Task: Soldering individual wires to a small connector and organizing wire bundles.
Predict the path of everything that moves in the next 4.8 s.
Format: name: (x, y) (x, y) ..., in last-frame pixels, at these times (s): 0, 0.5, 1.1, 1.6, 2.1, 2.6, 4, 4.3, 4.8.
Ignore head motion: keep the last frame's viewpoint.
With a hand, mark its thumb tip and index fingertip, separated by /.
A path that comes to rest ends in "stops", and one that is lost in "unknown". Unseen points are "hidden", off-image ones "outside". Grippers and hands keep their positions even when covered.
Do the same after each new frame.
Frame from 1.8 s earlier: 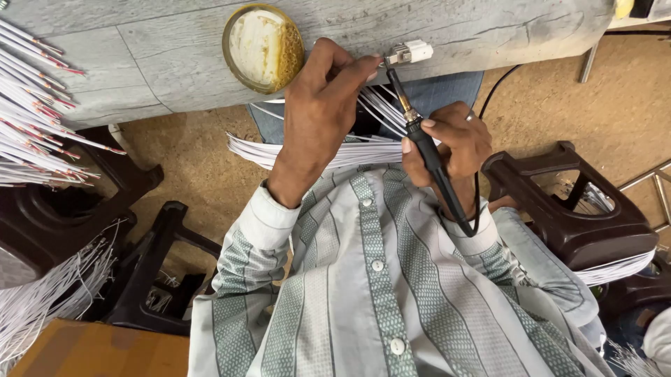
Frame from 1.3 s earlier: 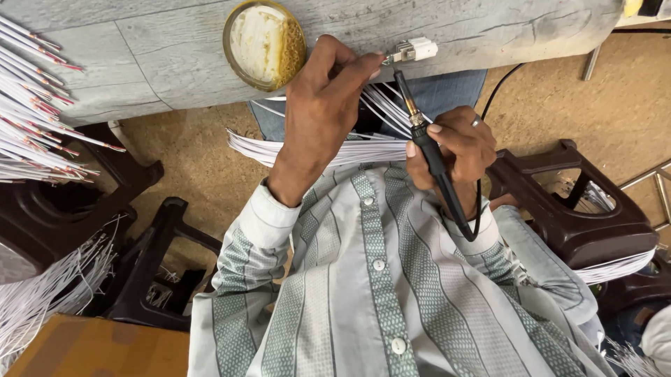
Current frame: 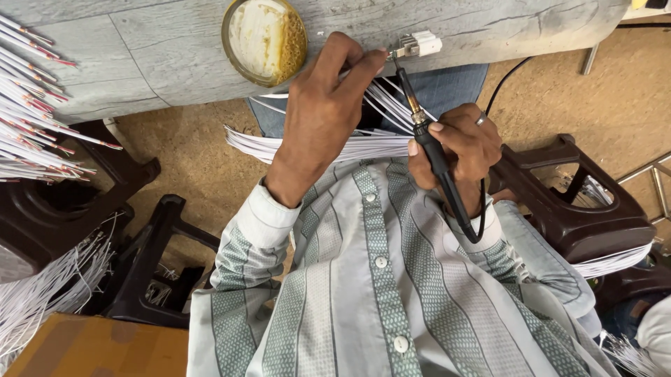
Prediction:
black soldering iron: (432, 147) (435, 146) (434, 145) (442, 143) (552, 38) (552, 35) (434, 150) stops
left hand: (367, 71)/(381, 53) (376, 68)/(381, 53) (377, 70)/(382, 54) (377, 69)/(382, 52) (381, 71)/(386, 57) (373, 68)/(383, 57) (381, 70)/(385, 58) (382, 71)/(386, 56) (376, 74)/(384, 58)
right hand: (415, 136)/(439, 128) (418, 134)/(444, 125) (418, 134)/(443, 125) (432, 132)/(451, 125) (532, 3)/outside outside (415, 140)/(440, 131) (416, 140)/(439, 128) (417, 144)/(445, 135)

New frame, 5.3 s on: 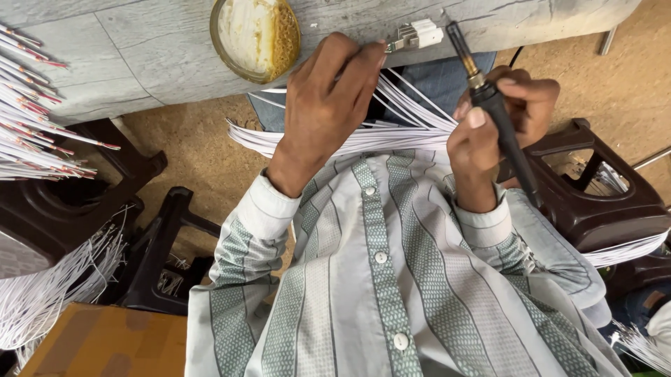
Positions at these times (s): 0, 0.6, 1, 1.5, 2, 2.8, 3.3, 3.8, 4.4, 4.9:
black soldering iron: (493, 109) (578, 63) hidden hidden hidden hidden hidden hidden hidden hidden
red-handled wire cutters: hidden hidden hidden hidden hidden (504, 157) (432, 113) (368, 85) (383, 92) (416, 79)
white cable: (273, 91) (295, 111) (286, 116) (269, 124) (248, 134) (241, 150) (237, 159) (252, 97) (257, 80) (257, 76)
left hand: (381, 59)/(380, 47) (383, 133)/(398, 127) (303, 124)/(304, 117) (308, 128)/(314, 124) (317, 128)/(322, 126) unknown
right hand: (483, 103)/(507, 85) (583, 68)/(610, 36) outside unknown

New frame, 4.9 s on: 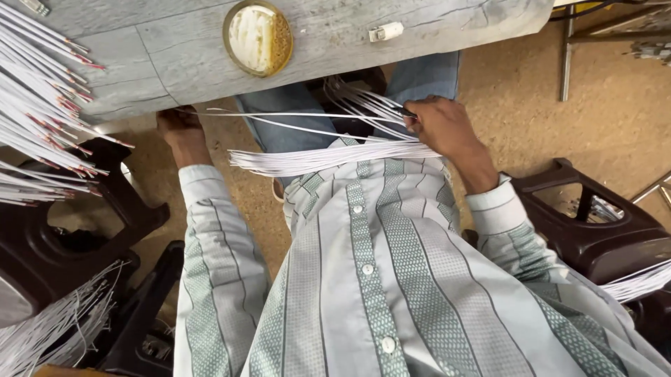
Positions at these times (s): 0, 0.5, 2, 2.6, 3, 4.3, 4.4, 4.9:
red-handled wire cutters: (408, 114) (401, 129) (405, 133) (426, 136) (384, 137) (410, 140) (409, 137) (398, 145)
white cable: hidden hidden hidden (244, 171) (224, 186) (354, 152) (347, 160) (346, 169)
left hand: (157, 99)/(164, 92) (146, 106)/(151, 94) (160, 98)/(169, 81) (253, 173)/(250, 164) (164, 187)/(159, 174) (366, 151)/(367, 135) (367, 151)/(367, 136) (366, 156)/(358, 155)
right hand: (408, 125)/(409, 120) (410, 139)/(408, 138) (410, 139)/(413, 137) (418, 160)/(424, 146) (366, 150)/(361, 142) (379, 147)/(378, 141) (381, 145)/(379, 140) (371, 154)/(372, 147)

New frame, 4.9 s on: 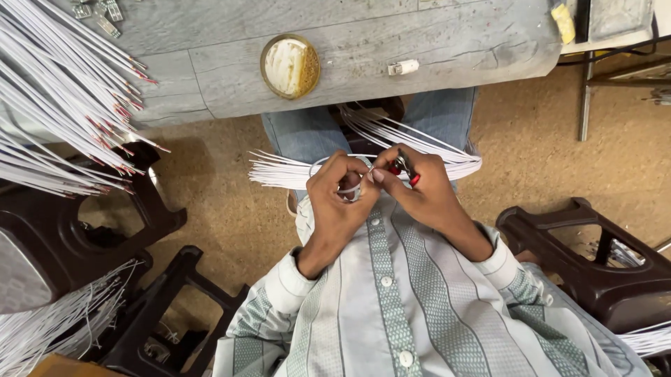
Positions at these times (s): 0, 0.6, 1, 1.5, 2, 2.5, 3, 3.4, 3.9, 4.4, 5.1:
red-handled wire cutters: (404, 169) (404, 164) (388, 171) (395, 159) (392, 160) (388, 158) (383, 154) (404, 145) (502, 27) (501, 31) hidden
white cable: (352, 187) (353, 174) (355, 172) (369, 160) (368, 161) (366, 163) (376, 146) (372, 142) (376, 157) (381, 174) (385, 172)
left hand: (372, 176)/(365, 175) (368, 171)/(367, 162) (369, 161)/(367, 159) (378, 157)/(380, 146) (378, 157)/(378, 150) (376, 158)/(376, 150) (371, 154)/(381, 172) (361, 158)/(377, 168) (366, 160)/(376, 149) (382, 168)/(376, 137) (380, 173)/(374, 160)
right hand: (377, 175)/(379, 169) (385, 164)/(381, 152) (382, 177)/(378, 155) (388, 167)/(388, 147) (385, 167)/(385, 150) (384, 166)/(386, 154) (382, 162)/(382, 154) (411, 130)/(396, 139) (522, 42)/(516, 37) (390, 177)/(388, 161) (385, 175)/(391, 166)

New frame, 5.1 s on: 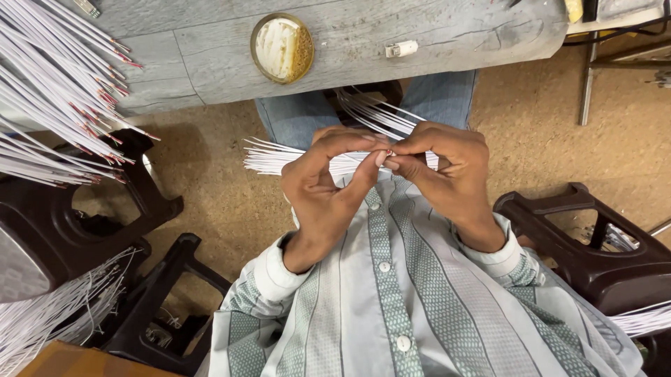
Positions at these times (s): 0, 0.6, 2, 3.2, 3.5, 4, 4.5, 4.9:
white cable: (387, 156) (391, 190) (387, 153) (381, 181) (391, 178) (413, 142) (420, 113) (410, 112)
left hand: (382, 157)/(375, 144) (382, 152)/(375, 131) (378, 149)/(373, 134) (380, 152)/(365, 104) (379, 147)/(370, 109) (339, 17)/(337, 6) (378, 74)/(382, 64) (379, 75)/(378, 65)
right hand: (387, 159)/(393, 150) (395, 153)/(392, 153) (394, 148)/(396, 138) (387, 153)/(391, 150) (393, 150)/(392, 145) (427, 111)/(417, 106) (445, 75)/(440, 73) (431, 74)/(430, 74)

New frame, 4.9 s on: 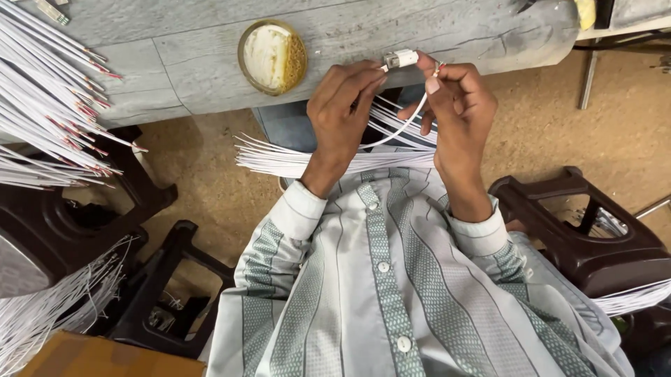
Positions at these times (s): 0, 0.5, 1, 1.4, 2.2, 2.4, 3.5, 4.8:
white cable: (411, 118) (415, 123) (394, 120) (348, 105) (258, 76) (258, 77) (274, 89) (375, 76)
left hand: (378, 79)/(378, 69) (375, 72)/(382, 67) (388, 127)/(386, 107) (239, 85)/(252, 63) (262, 80)/(275, 69) (261, 80)/(273, 72) (248, 115)/(266, 92) (373, 81)/(370, 70)
right hand: (433, 79)/(432, 78) (427, 82)/(425, 83) (419, 106)/(424, 105) (444, 92)/(444, 124) (451, 109)/(441, 116) (452, 113)/(443, 115) (617, 49)/(576, 29) (497, 16)/(513, 9)

